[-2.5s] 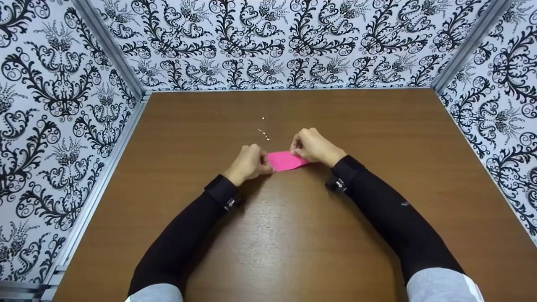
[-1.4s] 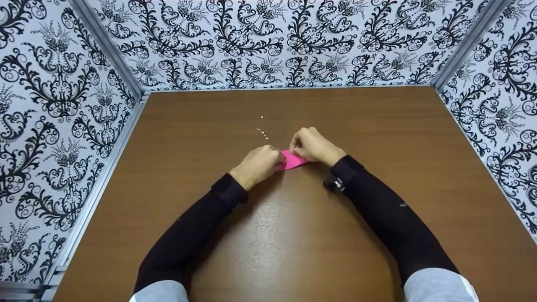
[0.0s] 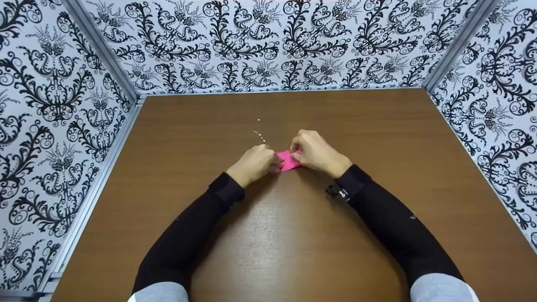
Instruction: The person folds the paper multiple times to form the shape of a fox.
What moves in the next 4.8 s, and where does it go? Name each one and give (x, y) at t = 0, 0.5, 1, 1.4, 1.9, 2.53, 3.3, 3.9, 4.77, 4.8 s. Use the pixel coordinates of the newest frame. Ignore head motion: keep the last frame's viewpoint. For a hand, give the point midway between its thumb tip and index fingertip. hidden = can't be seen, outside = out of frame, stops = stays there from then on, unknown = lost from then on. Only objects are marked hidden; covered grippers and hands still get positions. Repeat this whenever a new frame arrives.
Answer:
right hand: (294, 157) (291, 169) (292, 169) (294, 169) (303, 168) (314, 166) (321, 165) (322, 165) (321, 150) (322, 150)

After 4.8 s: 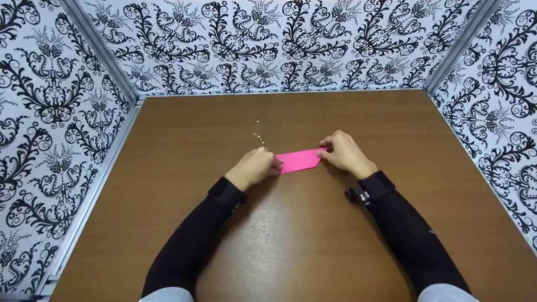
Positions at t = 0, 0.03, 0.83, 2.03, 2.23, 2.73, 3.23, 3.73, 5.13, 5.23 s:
pink origami paper: (288, 162) (288, 162) (288, 161) (286, 155) (286, 153) (285, 147) (282, 145) (280, 145) (293, 139) (294, 140)
left hand: (280, 175) (280, 175) (281, 175) (281, 164) (279, 157) (282, 144) (282, 142) (280, 147) (290, 148) (290, 149)
right hand: (321, 152) (321, 152) (322, 150) (323, 147) (323, 145) (322, 139) (316, 138) (312, 137) (308, 135) (309, 133)

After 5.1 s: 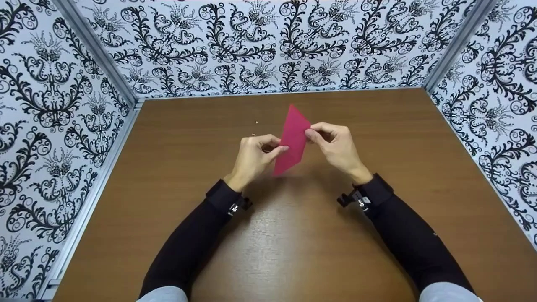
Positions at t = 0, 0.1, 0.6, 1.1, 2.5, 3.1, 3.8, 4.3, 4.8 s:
pink origami paper: (292, 140) (293, 141) (293, 140) (289, 137) (285, 145) (284, 165) (290, 167) stops
left hand: (289, 149) (289, 150) (290, 148) (285, 142) (282, 145) (284, 162) (284, 161) (291, 172) (290, 175)
right hand: (307, 135) (307, 134) (306, 136) (296, 149) (306, 135) (312, 137) (323, 147) (325, 151) (323, 154)

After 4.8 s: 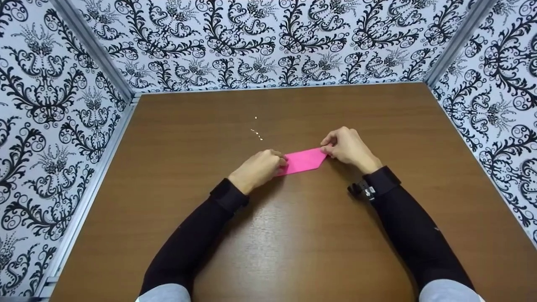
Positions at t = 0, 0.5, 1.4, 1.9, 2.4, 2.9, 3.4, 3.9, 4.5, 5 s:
right hand: (323, 150) (319, 154) (307, 177) (304, 181) (302, 183) (301, 183) (302, 184) (301, 184) (298, 185) (304, 168)

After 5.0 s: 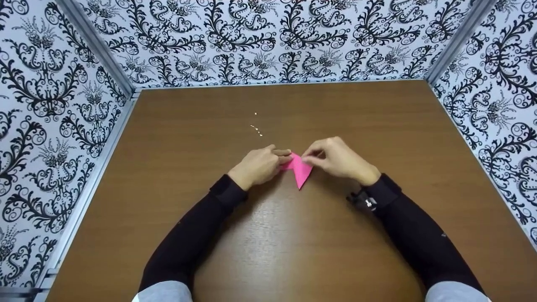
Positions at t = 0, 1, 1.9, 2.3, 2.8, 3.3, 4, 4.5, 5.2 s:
pink origami paper: (295, 165) (295, 165) (296, 164) (296, 165) (297, 165) (296, 164) (295, 163) (288, 159) (286, 159)
left hand: (289, 165) (290, 164) (289, 164) (288, 164) (288, 163) (291, 163) (292, 163) (271, 157) (263, 156)
right hand: (303, 163) (297, 155) (308, 161) (314, 165) (320, 168) (316, 156) (301, 164) stops

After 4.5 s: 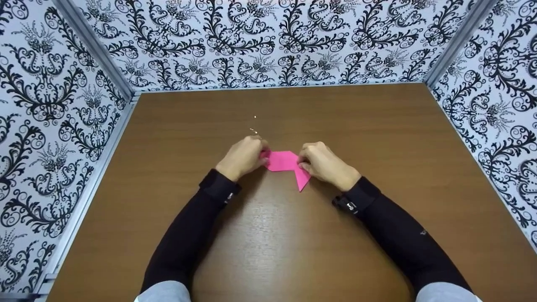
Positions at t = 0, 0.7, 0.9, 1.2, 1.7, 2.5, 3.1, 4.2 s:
pink origami paper: (287, 163) (286, 163) (286, 162) (286, 162) (286, 163) (292, 164) (293, 167) (294, 171)
left hand: (271, 160) (262, 159) (262, 158) (262, 156) (265, 156) (285, 173) (291, 176) (289, 183)

